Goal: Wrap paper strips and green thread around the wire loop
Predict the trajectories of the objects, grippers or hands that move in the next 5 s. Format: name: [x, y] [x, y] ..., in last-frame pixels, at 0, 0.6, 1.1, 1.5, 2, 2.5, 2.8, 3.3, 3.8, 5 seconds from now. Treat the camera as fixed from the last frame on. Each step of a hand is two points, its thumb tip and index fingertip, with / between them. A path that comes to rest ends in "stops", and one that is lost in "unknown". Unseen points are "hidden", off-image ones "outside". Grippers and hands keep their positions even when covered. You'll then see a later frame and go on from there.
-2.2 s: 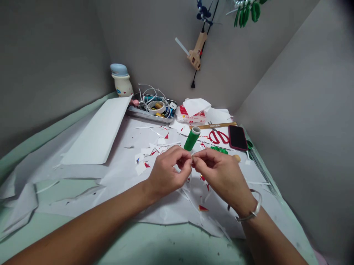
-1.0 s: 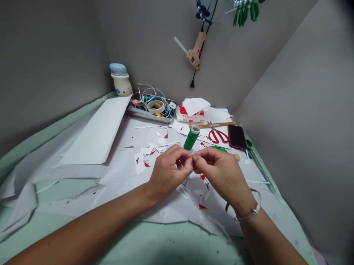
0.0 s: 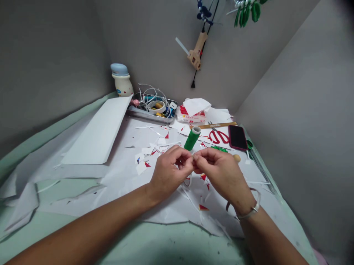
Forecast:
thin ring-shaped roll of white tape: [187, 172] [187, 172] [187, 171] [187, 172] [189, 168] [188, 160] [187, 160] [190, 164] [192, 173] [193, 175]
narrow white paper strip: hidden hidden hidden hidden [186, 162] [184, 160] [182, 153] [188, 162] [188, 163] [188, 160]
left hand: [190, 160]/[190, 163] [188, 159]/[190, 162] [188, 158]/[189, 160] [189, 159]/[189, 161] [188, 153]/[187, 156] [179, 143]/[180, 149] [179, 143]/[182, 148] [185, 147]/[185, 152] stops
right hand: [196, 158]/[192, 161] [195, 158]/[193, 160] [193, 157]/[189, 157] [194, 158]/[192, 159] [196, 158]/[195, 158] [206, 154]/[206, 157] [212, 163]/[211, 166] [207, 164]/[204, 151] [200, 157]/[192, 153] [196, 166]/[191, 163]

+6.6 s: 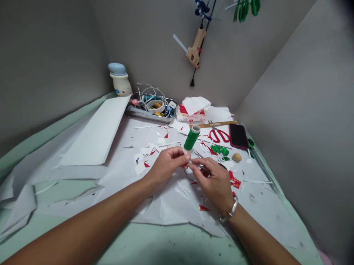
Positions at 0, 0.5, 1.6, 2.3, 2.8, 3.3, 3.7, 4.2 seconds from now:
right hand: [194, 167]/[190, 163] [196, 165]/[193, 162] [208, 166]/[204, 171] [203, 168]/[201, 172] [202, 169]/[199, 172] [202, 168]/[197, 168] [205, 164]/[201, 165] [208, 164]/[203, 163]

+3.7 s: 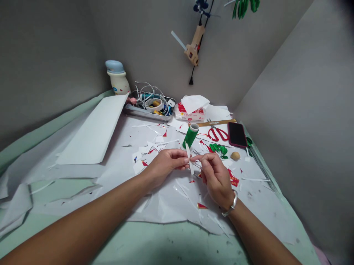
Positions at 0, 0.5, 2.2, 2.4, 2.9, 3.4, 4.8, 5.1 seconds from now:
narrow white paper strip: [190, 159] [187, 151] [182, 151] [182, 151] [182, 150] [182, 149] [184, 148] [189, 155]
left hand: [190, 160]/[190, 161] [191, 159]/[190, 158] [183, 149]/[182, 146] [183, 149]/[182, 147] [183, 149]/[182, 147] [183, 148]/[182, 146] [187, 152]/[182, 143] [191, 155]/[190, 152]
right hand: [203, 162]/[200, 164] [206, 163]/[201, 162] [206, 170]/[208, 179] [197, 171]/[211, 184] [196, 170]/[209, 185] [195, 170]/[205, 183] [198, 166]/[205, 179] [198, 166]/[205, 179]

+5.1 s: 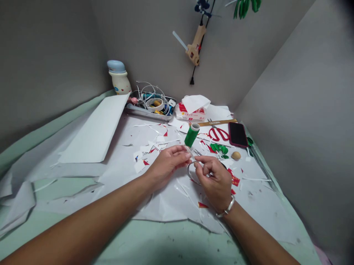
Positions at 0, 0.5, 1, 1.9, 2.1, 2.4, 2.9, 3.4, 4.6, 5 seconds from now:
thin ring-shaped roll of white tape: [197, 173] [197, 174] [196, 172] [197, 171] [197, 170] [197, 170] [189, 170] [181, 169] [176, 168] [181, 163]
narrow white paper strip: [190, 154] [191, 155] [188, 152] [186, 151] [186, 151] [185, 150] [183, 148] [178, 144] stops
left hand: [192, 154]/[191, 151] [194, 155]/[194, 158] [190, 153]/[191, 156] [190, 152]/[190, 155] [188, 150]/[189, 153] [186, 148]/[186, 151] [185, 147]/[185, 150] [181, 145]/[179, 147] [181, 146]/[180, 147] [183, 146]/[183, 148]
right hand: [199, 165]/[206, 178] [198, 165]/[208, 178] [197, 167]/[206, 177] [196, 169]/[204, 179] [194, 170]/[202, 179] [194, 173]/[199, 177] [205, 157]/[206, 159] [221, 171]/[214, 166] [217, 179]/[207, 164] [215, 177]/[205, 164]

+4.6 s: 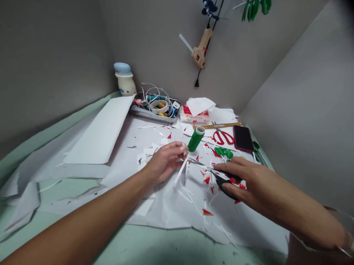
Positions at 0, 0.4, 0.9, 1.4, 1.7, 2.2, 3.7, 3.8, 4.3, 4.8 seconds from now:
thin ring-shaped roll of white tape: [181, 173] [186, 168] [186, 168] [187, 170] [194, 178] stops
narrow white paper strip: [185, 146] [185, 146] [185, 144] [184, 144] [173, 133] [187, 151] [202, 161] [203, 160] stops
black-handled scissors: [217, 174] [216, 175] [209, 175] [210, 174] [212, 173] [210, 180] stops
left hand: [187, 149]/[185, 150] [189, 150]/[188, 151] [190, 150]/[191, 152] [189, 151]/[189, 152] [181, 143]/[182, 145] [188, 149]/[189, 153] [200, 163]/[197, 176] [199, 162]/[197, 175] [201, 177]/[198, 173] [201, 174]/[202, 174]
right hand: [224, 185]/[213, 169] [221, 183]/[210, 169] [214, 185]/[204, 171] [216, 183]/[206, 173] [218, 181]/[213, 175] [198, 161]/[196, 162] [214, 146]/[209, 149] [215, 146]/[210, 150] [216, 144]/[212, 150] [218, 143]/[215, 148]

